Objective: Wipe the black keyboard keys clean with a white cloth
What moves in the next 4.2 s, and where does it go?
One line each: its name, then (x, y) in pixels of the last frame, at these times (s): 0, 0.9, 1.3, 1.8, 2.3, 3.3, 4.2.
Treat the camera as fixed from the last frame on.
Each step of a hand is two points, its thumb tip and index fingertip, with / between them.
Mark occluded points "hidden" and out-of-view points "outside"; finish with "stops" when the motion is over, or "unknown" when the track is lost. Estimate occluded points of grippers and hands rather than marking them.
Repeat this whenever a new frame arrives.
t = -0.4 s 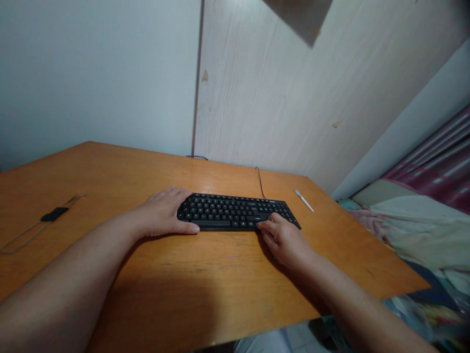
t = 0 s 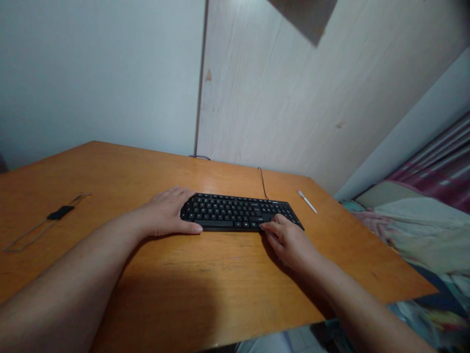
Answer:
white cloth: hidden hidden (254, 227) hidden hidden (246, 227) (244, 223)
right hand: (268, 234)/(259, 230) (269, 232)/(262, 231) (261, 231)/(254, 229) (261, 232)/(254, 231) (258, 229)/(253, 230) (251, 228)/(248, 229) (247, 226)/(243, 227)

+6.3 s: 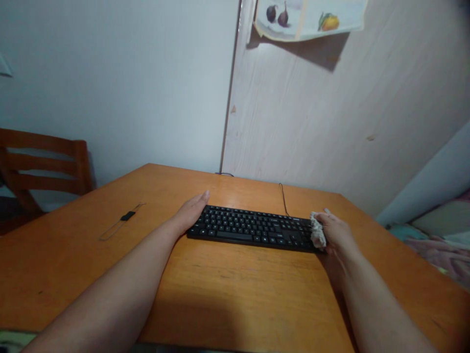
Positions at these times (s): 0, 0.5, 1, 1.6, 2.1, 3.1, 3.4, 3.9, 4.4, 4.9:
white cloth: (317, 232) (317, 231) (257, 231) (234, 215) (242, 219) (220, 215) (222, 213) (221, 216) (223, 216) (221, 220)
left hand: (209, 193)/(213, 201) (207, 193)/(210, 204) (226, 194)/(227, 200) (225, 202)/(220, 201) (202, 194)/(200, 197) (197, 210)/(196, 215) stops
right hand: (315, 215)/(315, 218) (315, 212)/(317, 215) (247, 205)/(249, 208) (225, 213)/(225, 206) (230, 203)/(231, 208) (202, 210)/(202, 211) (205, 209)/(207, 210) (204, 209)/(205, 210) (206, 209)/(206, 210) (203, 210)/(202, 212)

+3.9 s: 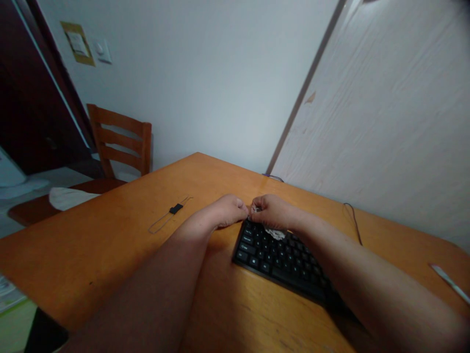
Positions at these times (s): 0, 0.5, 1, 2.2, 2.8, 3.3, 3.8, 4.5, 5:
white cloth: (274, 232) (276, 234) (277, 240) (291, 243) (290, 245) (286, 245) (300, 251) stops
left hand: (246, 217)/(242, 222) (248, 217)/(245, 222) (244, 219)/(243, 222) (260, 222)/(252, 224) (261, 221)/(251, 223) (261, 219)/(252, 223) (260, 222)/(253, 224) stops
right hand: (254, 218)/(254, 219) (256, 219)/(255, 219) (254, 220)/(252, 222) (267, 225)/(267, 226) (266, 222)/(265, 224) (265, 224)/(263, 223) (273, 226)/(276, 229) stops

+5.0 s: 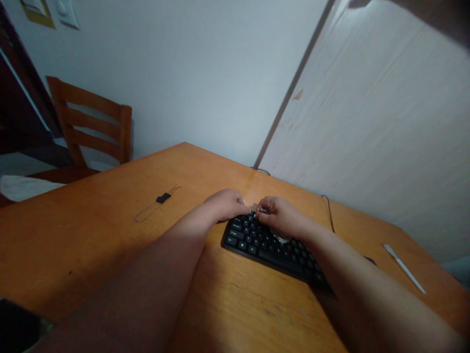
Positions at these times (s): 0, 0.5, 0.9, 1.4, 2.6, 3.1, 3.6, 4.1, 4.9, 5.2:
white cloth: (282, 238) (285, 230) (287, 237) (286, 241) (293, 243) (293, 242) (294, 246) (299, 246) (305, 246) (307, 250)
right hand: (261, 215)/(261, 217) (265, 208)/(268, 212) (265, 215)/(268, 219) (265, 216)/(267, 219) (272, 219)/(273, 222) (271, 218)/(272, 220) (271, 219)/(272, 221) (278, 222)/(277, 223) (283, 223)/(282, 224) (283, 224)/(281, 225)

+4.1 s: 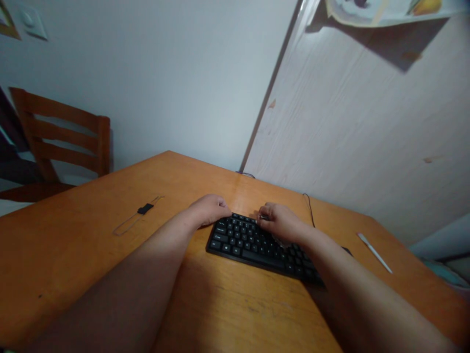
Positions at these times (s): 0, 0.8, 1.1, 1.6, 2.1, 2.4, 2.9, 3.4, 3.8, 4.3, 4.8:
white cloth: (283, 244) (288, 244) (290, 247) (288, 245) (286, 247) (296, 248) (295, 252) (293, 250) (287, 245) stops
left hand: (229, 215)/(225, 216) (228, 214)/(226, 216) (229, 214)/(226, 216) (229, 214)/(226, 216) (229, 215)/(226, 216) (229, 214)/(226, 216) (229, 214)/(226, 216) (229, 214)/(225, 215) (234, 203)/(231, 205) (260, 211)/(257, 214) (261, 218)/(257, 222)
right hand: (262, 224)/(262, 224) (268, 224)/(267, 225) (267, 225)/(265, 226) (267, 224)/(265, 224) (266, 223)/(265, 224) (274, 224)/(273, 226) (272, 225)/(270, 226) (273, 225)/(271, 225) (272, 224)/(269, 224) stops

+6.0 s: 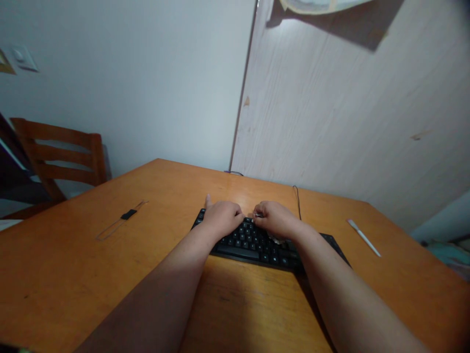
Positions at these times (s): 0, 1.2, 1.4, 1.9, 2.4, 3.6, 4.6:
white cloth: (277, 239) (283, 239) (282, 239) (283, 240) (289, 240) (294, 239) (296, 232)
left hand: (244, 215)/(239, 221) (245, 215)/(240, 221) (245, 214)/(240, 220) (244, 214)/(240, 220) (244, 215)/(240, 220) (244, 215)/(240, 221) (263, 227)/(252, 214)
right hand: (257, 220)/(256, 222) (263, 222)/(262, 223) (263, 221)/(262, 223) (262, 221)/(262, 222) (267, 224)/(267, 225) (272, 225)/(271, 226) (275, 218)/(276, 218)

